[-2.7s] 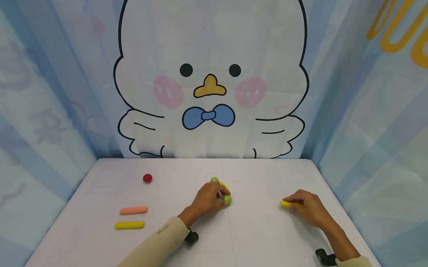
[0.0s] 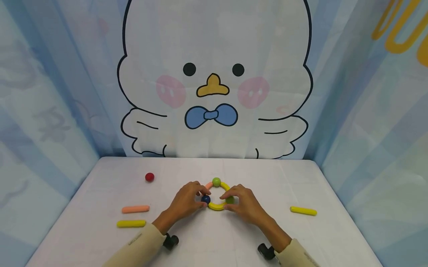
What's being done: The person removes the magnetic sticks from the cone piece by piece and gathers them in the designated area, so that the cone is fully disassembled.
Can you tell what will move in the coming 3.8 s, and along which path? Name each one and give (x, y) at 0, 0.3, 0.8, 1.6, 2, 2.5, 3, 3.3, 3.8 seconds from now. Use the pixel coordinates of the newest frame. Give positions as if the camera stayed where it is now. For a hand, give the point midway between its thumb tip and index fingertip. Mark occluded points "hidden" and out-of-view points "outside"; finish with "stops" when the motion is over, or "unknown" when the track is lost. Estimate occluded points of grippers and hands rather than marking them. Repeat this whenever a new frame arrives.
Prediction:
curved yellow magnetic stick: (217, 208) (217, 207) (217, 208) (222, 212) (224, 211) (225, 211) (230, 212) (235, 213) (241, 214)
dark blue magnetic ball: (206, 200) (207, 201) (208, 201) (204, 199) (204, 199) (203, 198) (199, 195) (196, 193) (194, 187)
left hand: (210, 200) (211, 200) (212, 201) (208, 198) (208, 198) (208, 198) (203, 195) (201, 193) (198, 188)
right hand: (223, 202) (218, 204) (216, 206) (220, 209) (225, 199) (230, 197) (233, 197) stops

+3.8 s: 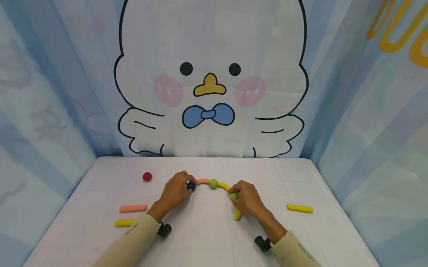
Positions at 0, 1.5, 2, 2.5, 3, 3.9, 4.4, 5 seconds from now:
curved yellow magnetic stick: (238, 212) (237, 210) (238, 210) (255, 210) (278, 209) (283, 212) stops
curved yellow magnetic stick: (225, 186) (229, 190) (229, 190) (229, 191) (229, 191) (228, 193) (231, 192) (228, 196)
green magnetic ball: (234, 197) (233, 196) (233, 196) (232, 197) (232, 196) (231, 199) (224, 203) (218, 202)
green magnetic ball: (213, 184) hidden hidden hidden (211, 181) (214, 181) (225, 182) (227, 184)
curved pink magnetic stick: (202, 181) (201, 181) (201, 181) (201, 181) (201, 180) (205, 178) (216, 175) (219, 176)
dark blue magnetic ball: (191, 186) (191, 186) (191, 186) (191, 186) (191, 185) (193, 181) (206, 176) (208, 173)
left hand: (195, 187) (235, 193) (234, 194) (233, 195) (235, 195) (234, 200) (230, 205) (222, 203)
right hand: (232, 197) (238, 204) (238, 204) (253, 202) (276, 201) (281, 205) (278, 199) (251, 192)

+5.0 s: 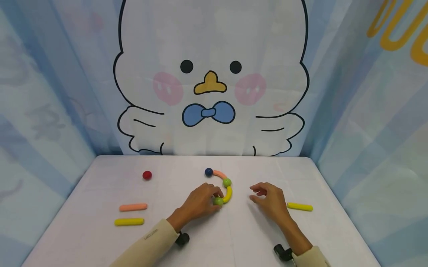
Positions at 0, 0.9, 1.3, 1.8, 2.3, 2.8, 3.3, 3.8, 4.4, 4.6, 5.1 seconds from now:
green magnetic ball: (219, 201) (216, 199) (215, 200) (212, 202) (194, 194) (173, 187) (152, 178) (135, 172) (133, 173) (134, 177) (135, 178)
left hand: (222, 202) (221, 200) (220, 199) (214, 201) (197, 194) (176, 186) (155, 178) (139, 171) (137, 174) (138, 176) (139, 177)
right hand: (251, 191) (226, 185) stops

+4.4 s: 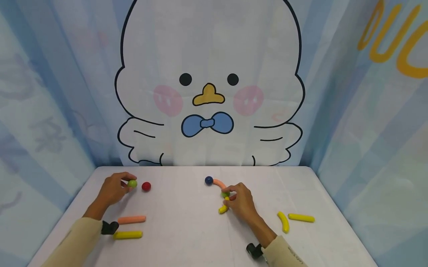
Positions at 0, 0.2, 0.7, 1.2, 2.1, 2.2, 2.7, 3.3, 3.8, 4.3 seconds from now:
curved yellow magnetic stick: (225, 207) (225, 207) (225, 206) (225, 207) (225, 207) (225, 207) (228, 209) (228, 208) (229, 210) (241, 210)
dark blue magnetic ball: (209, 180) (208, 181) (209, 180) (209, 181) (208, 181) (206, 182) (201, 190) hidden hidden (201, 183)
left hand: (136, 184) (137, 186) (138, 187) (138, 188) (158, 177) (166, 177) (201, 189) (222, 193) (223, 194) (223, 197)
right hand: (224, 196) (224, 196) (224, 196) (224, 196) (224, 196) (224, 197) (224, 199) (228, 201) (227, 204) (239, 203)

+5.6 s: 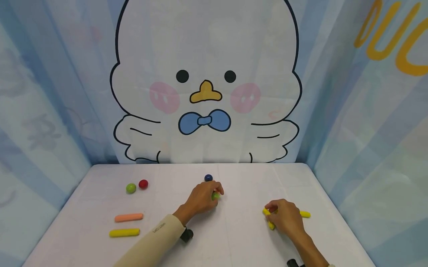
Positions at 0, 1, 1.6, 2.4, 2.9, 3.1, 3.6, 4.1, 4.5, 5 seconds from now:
green magnetic ball: (215, 196) (211, 197) (211, 198) (208, 200) (193, 198) (186, 197) (161, 195) (143, 193) (140, 195) (139, 195)
dark blue magnetic ball: (209, 178) (216, 179) (221, 181) (219, 181) stops
left hand: (220, 196) (217, 195) (216, 197) (211, 200) (197, 198) (190, 197) (165, 193) (147, 192) stops
right hand: (267, 212) (238, 194) (221, 188) stops

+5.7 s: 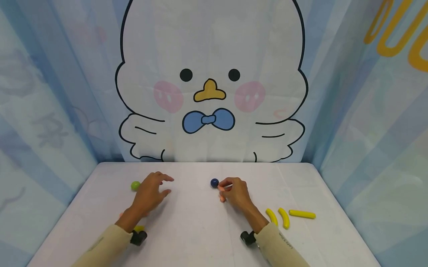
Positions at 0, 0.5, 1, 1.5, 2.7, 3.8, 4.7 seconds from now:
curved pink magnetic stick: (222, 192) (220, 192) (218, 195) (217, 195) (247, 207) (261, 218) (261, 218)
dark blue magnetic ball: (215, 183) (210, 187) (207, 193) (207, 193) (207, 193) (207, 193) (189, 193)
left hand: (174, 185) (202, 190) (211, 192) (211, 192) (211, 193) (211, 193) (192, 192)
right hand: (220, 188) (218, 190) (217, 193) (216, 194) (243, 203) (258, 211) (258, 212)

